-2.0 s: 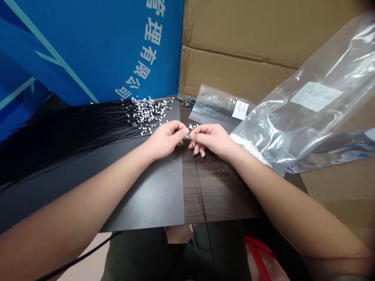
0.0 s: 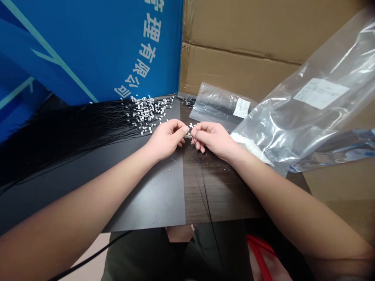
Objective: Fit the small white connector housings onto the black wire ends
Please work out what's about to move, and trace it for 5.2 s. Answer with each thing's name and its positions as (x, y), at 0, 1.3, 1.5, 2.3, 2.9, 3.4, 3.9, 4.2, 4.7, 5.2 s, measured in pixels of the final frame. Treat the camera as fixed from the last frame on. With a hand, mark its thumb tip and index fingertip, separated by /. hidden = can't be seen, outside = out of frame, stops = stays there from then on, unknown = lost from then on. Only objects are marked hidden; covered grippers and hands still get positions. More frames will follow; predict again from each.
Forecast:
thin black wire: (206, 197) (205, 196) (207, 197) (211, 195) (215, 193) (212, 194) (211, 196) (213, 194) (220, 190) (221, 190)
left hand: (189, 129)/(186, 133) (190, 130)/(186, 134) (190, 130)/(186, 134) (189, 130)/(186, 135) (189, 132)/(186, 135) (189, 131)/(186, 135) (195, 131)/(189, 134) (196, 129)/(189, 133) (198, 127)/(189, 131) (199, 127)/(189, 131)

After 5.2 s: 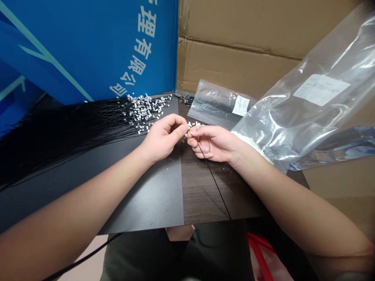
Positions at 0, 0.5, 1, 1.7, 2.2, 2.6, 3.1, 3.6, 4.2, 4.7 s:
thin black wire: (220, 190) (204, 196) (206, 196) (210, 194) (210, 194) (210, 194) (210, 194) (210, 194) (213, 193) (214, 193)
left hand: (196, 126)/(186, 130) (188, 128)/(184, 133) stops

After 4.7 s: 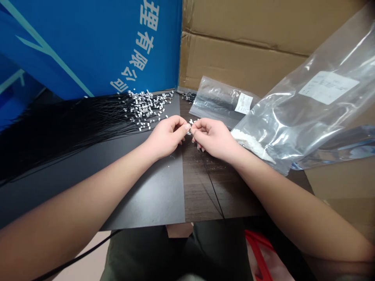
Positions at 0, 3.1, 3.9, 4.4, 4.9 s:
thin black wire: (215, 191) (210, 178) (213, 179) (216, 185) (217, 188)

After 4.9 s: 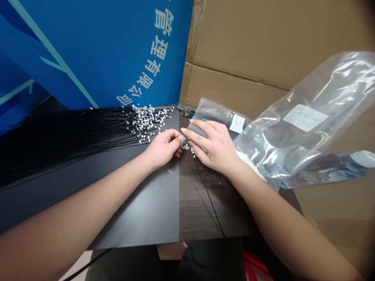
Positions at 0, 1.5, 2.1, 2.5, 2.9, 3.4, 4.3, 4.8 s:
thin black wire: (212, 205) (195, 208) (194, 207) (194, 207) (198, 209) (199, 209) (201, 208) (198, 206)
left hand: (184, 138)/(180, 144) (193, 141)/(186, 145) (192, 141)/(186, 145) (190, 142)/(186, 146) (189, 141)/(184, 146) (190, 142)/(185, 146) (190, 142)/(185, 146) (193, 141)/(186, 144)
right hand: (192, 142)/(182, 131) (188, 149)/(190, 151) (189, 150)/(191, 150) (191, 149)/(190, 151) (192, 148)/(191, 150) (191, 149)/(192, 151) (192, 148)/(191, 150) (188, 148)/(191, 152)

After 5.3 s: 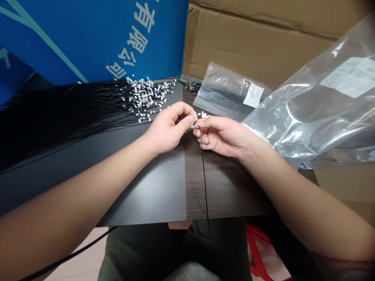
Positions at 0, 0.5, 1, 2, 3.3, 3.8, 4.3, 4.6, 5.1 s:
thin black wire: (206, 187) (205, 186) (205, 187) (210, 187) (214, 187) (211, 186) (207, 186) (204, 186) (204, 187)

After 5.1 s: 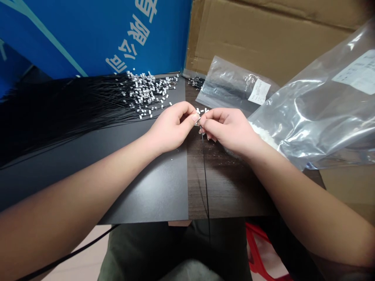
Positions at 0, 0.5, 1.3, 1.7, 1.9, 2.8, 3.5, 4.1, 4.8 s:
thin black wire: (206, 186) (206, 186) (206, 186) (207, 186) (207, 187) (209, 185) stops

